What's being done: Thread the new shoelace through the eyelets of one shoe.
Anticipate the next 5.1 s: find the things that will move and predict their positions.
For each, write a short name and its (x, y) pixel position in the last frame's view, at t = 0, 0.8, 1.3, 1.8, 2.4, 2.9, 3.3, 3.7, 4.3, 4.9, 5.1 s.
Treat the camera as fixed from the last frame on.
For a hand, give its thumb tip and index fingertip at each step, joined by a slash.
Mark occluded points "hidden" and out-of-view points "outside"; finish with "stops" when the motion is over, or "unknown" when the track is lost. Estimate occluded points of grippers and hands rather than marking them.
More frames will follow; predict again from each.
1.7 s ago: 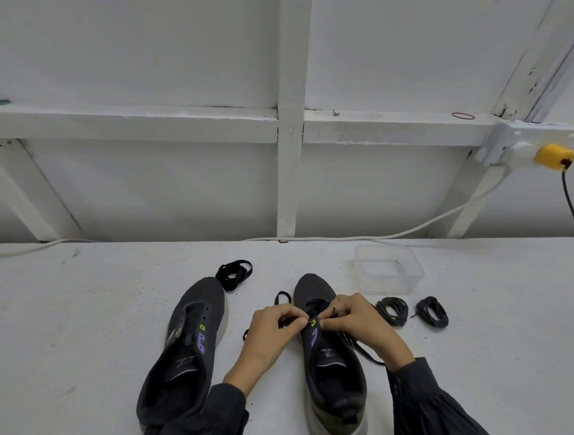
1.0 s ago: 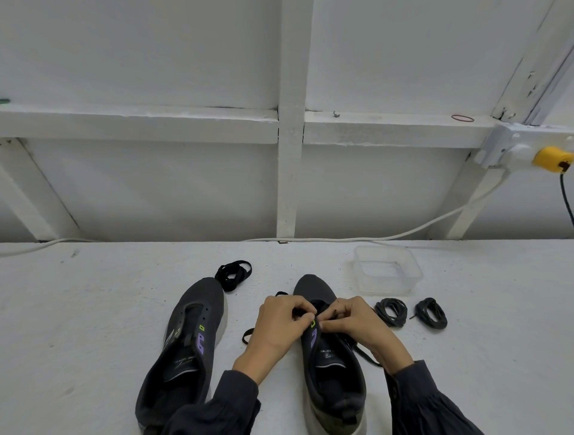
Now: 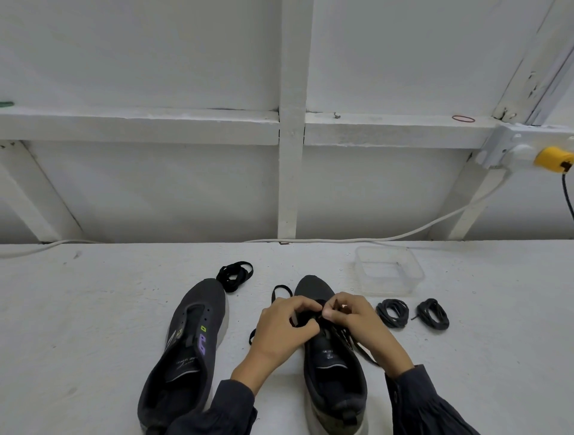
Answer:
black flat shoelace: (319, 309) (319, 311) (325, 314) (330, 294) (326, 301) (331, 289) (329, 275) (329, 299) (332, 280) (323, 284) (323, 285)
left hand: (318, 321)/(326, 310) (324, 309)/(326, 313) (337, 323)/(338, 293) (342, 319)/(344, 306) (336, 301)/(343, 306) (343, 313)/(344, 306) (338, 307)/(341, 309) (338, 304)/(339, 309) (344, 316)/(343, 308) (337, 303)/(341, 309) (338, 303)/(343, 308)
right hand: (324, 314)/(325, 318) (318, 312)/(316, 303) (323, 309)/(322, 309) (332, 254)/(333, 253) (324, 295)/(329, 309) (326, 264)/(334, 273) (325, 228)/(324, 231) (322, 288)/(332, 306) (333, 243)/(335, 243) (324, 284)/(335, 310) (319, 296)/(323, 305)

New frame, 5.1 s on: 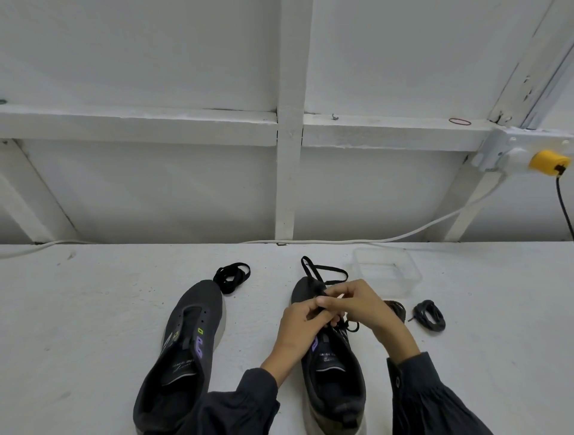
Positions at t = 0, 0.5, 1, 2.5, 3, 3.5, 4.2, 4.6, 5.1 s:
black flat shoelace: (320, 287) (329, 282) (330, 270) (330, 278) (326, 309) (322, 306) (322, 310) (332, 323) (332, 322)
left hand: (335, 305)/(341, 310) (340, 318)/(339, 308) (345, 323)/(334, 297) (278, 292)/(275, 280) (269, 320)/(276, 286) (288, 303)/(293, 300) (290, 304)/(290, 295) (325, 290)/(326, 287) (326, 286)/(322, 294)
right hand: (317, 298)/(320, 306) (329, 256)/(342, 264) (328, 239)/(327, 244) (366, 294)/(354, 272) (372, 323)/(364, 299) (356, 303)/(350, 300) (358, 291)/(348, 276) (358, 296)/(349, 294) (351, 299)/(352, 303)

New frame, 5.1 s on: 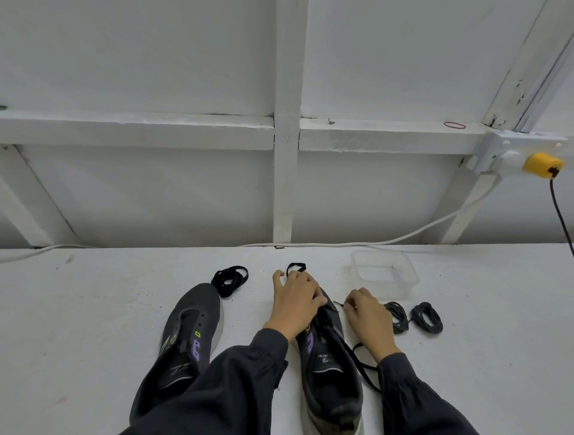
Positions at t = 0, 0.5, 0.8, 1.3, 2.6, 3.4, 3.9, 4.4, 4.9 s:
black flat shoelace: (330, 325) (329, 326) (334, 332) (339, 332) (322, 321) (309, 323) (313, 321) (316, 320) (321, 324)
left hand: (323, 288)/(320, 297) (284, 308)/(297, 307) (313, 324)/(320, 325) (336, 343)/(335, 337) (324, 330)/(315, 335) (301, 337)/(305, 334) (305, 332)/(311, 336) (310, 334)/(313, 330) (320, 332)/(322, 326)
right hand: (349, 302)/(350, 305) (346, 331)/(345, 334) (344, 339)/(344, 343) (344, 342)/(344, 344) (342, 329)/(333, 326) (310, 339)/(314, 342) (309, 339)/(311, 336) (308, 341)/(313, 338) (325, 327)/(327, 328)

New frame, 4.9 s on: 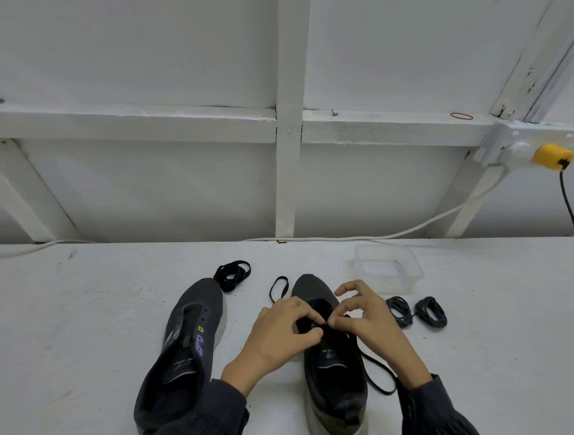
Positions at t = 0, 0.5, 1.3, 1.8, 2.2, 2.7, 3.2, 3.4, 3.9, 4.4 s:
black flat shoelace: (325, 318) (323, 318) (325, 315) (328, 316) (329, 316) (335, 290) (325, 307) (326, 301) (326, 295) (330, 279)
left hand: (324, 327)/(326, 321) (324, 318)/(323, 326) (327, 319)/(329, 320) (337, 326)/(331, 295) (347, 328)/(339, 308) (347, 329)/(343, 317) (344, 310)/(342, 312) (345, 310)/(347, 304) (348, 320)/(344, 314) (346, 319)/(345, 314)
right hand: (328, 322)/(331, 323) (326, 348)/(324, 332) (327, 316)/(322, 312) (325, 315)/(325, 316) (333, 316)/(329, 316) (340, 245)/(339, 243) (335, 274)/(340, 287) (323, 299)/(326, 309) (315, 285)/(338, 294) (326, 234)/(326, 239)

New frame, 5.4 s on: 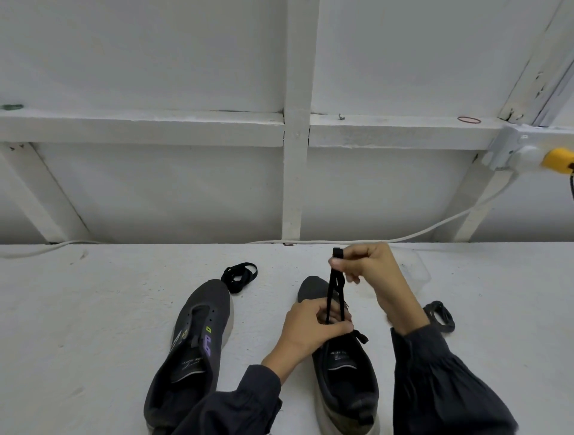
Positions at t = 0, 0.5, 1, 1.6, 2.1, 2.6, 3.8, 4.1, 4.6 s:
black flat shoelace: (336, 287) (327, 281) (338, 291) (336, 292) (333, 290) (333, 285) (338, 294) (334, 297) (334, 302)
left hand: (354, 325)/(350, 318) (351, 324)/(350, 316) (355, 314)/(344, 314) (354, 326)/(346, 314) (359, 332)/(345, 300) (359, 332)/(337, 304) (292, 304)/(295, 283) (321, 285)/(325, 280) (310, 288)/(311, 293)
right hand: (329, 261)/(334, 263) (327, 268)/(337, 277) (332, 297)/(341, 320) (331, 269)/(333, 271) (326, 271)/(329, 272) (325, 261)/(328, 262) (358, 306)/(374, 296) (352, 288)/(338, 277) (347, 297)/(341, 293)

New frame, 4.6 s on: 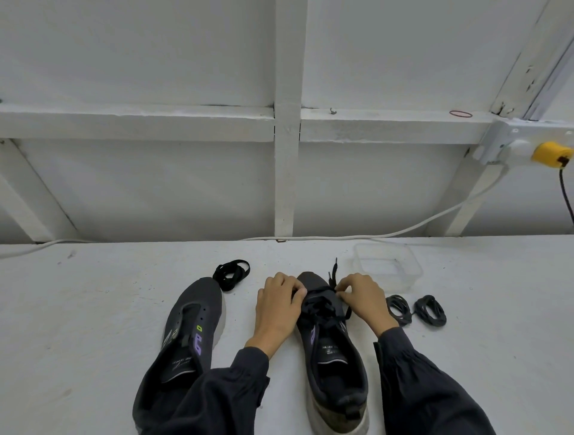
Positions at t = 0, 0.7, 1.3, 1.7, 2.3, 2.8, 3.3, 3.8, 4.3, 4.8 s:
black flat shoelace: (326, 298) (317, 302) (323, 312) (325, 314) (325, 314) (327, 315) stops
left hand: (302, 285)/(303, 289) (313, 298)/(314, 294) (280, 324)/(303, 315) (300, 314)/(312, 314) (352, 332)/(341, 329) (341, 340)/(339, 331) (343, 336)/(336, 330) (341, 334)/(336, 339) (345, 342)/(339, 335) (332, 335)/(327, 340)
right hand: (339, 293)/(334, 289) (317, 299)/(314, 296) (355, 316)/(339, 296) (356, 320)/(343, 304) (348, 331)/(346, 333) (354, 341)/(353, 344) (351, 336)/(351, 342) (339, 332)/(349, 342) (337, 327)/(348, 338) (346, 329)/(341, 325)

